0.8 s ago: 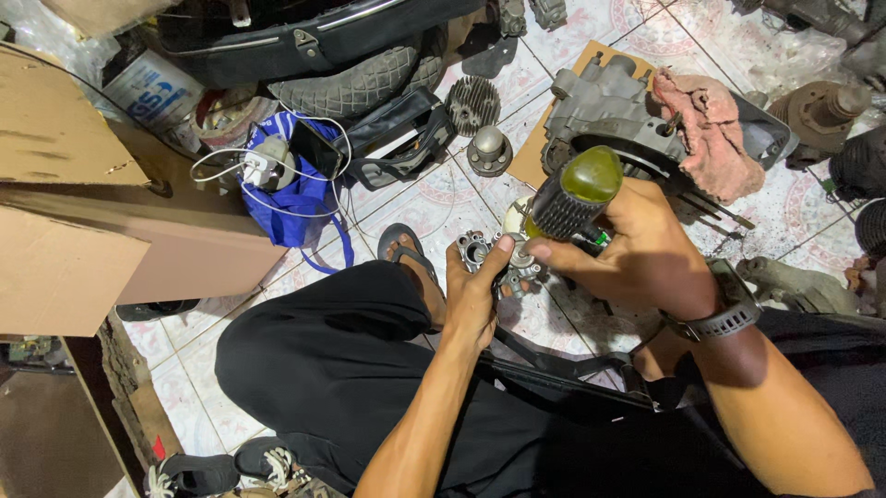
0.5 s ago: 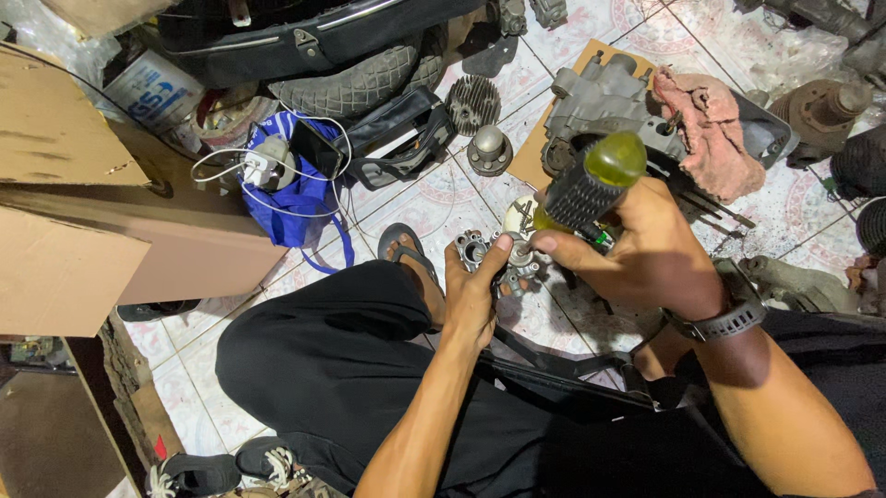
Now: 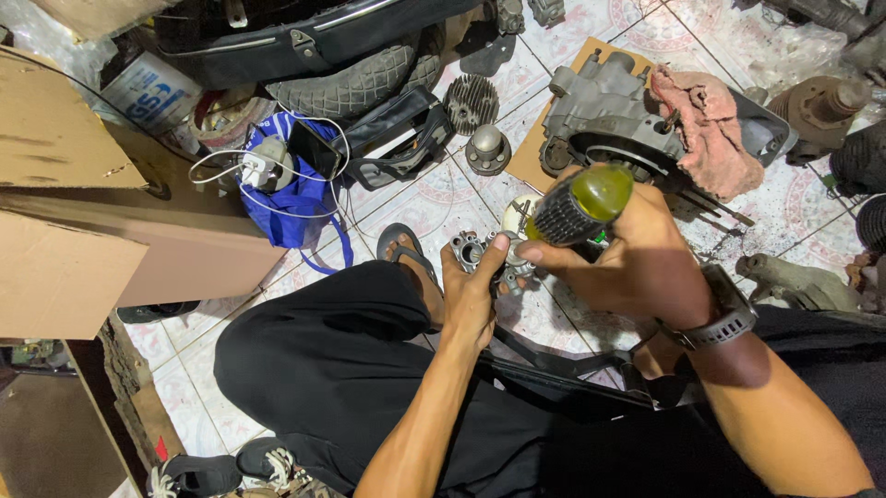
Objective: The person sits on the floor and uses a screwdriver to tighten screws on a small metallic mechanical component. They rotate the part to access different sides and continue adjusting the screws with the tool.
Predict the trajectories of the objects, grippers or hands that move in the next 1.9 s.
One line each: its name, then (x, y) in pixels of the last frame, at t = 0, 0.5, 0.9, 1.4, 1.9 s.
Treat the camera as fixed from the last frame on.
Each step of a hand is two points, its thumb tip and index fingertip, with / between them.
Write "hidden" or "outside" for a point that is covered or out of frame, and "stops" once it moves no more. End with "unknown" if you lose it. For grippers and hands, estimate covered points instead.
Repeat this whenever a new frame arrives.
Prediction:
screwdriver with yellow-green and black handle: (574, 209) (560, 213) (569, 220) (563, 223) (564, 200)
small metal carburetor body: (493, 261) (486, 258) (487, 258) (482, 257) (466, 243)
left hand: (502, 237)/(471, 235) (485, 233)/(439, 246) (483, 234)/(441, 246) (480, 233)/(437, 244) (451, 213)/(433, 229)
right hand: (524, 258)/(553, 212) (524, 260)/(540, 221) (526, 257)/(547, 218) (518, 254)/(548, 214) (529, 230)/(531, 194)

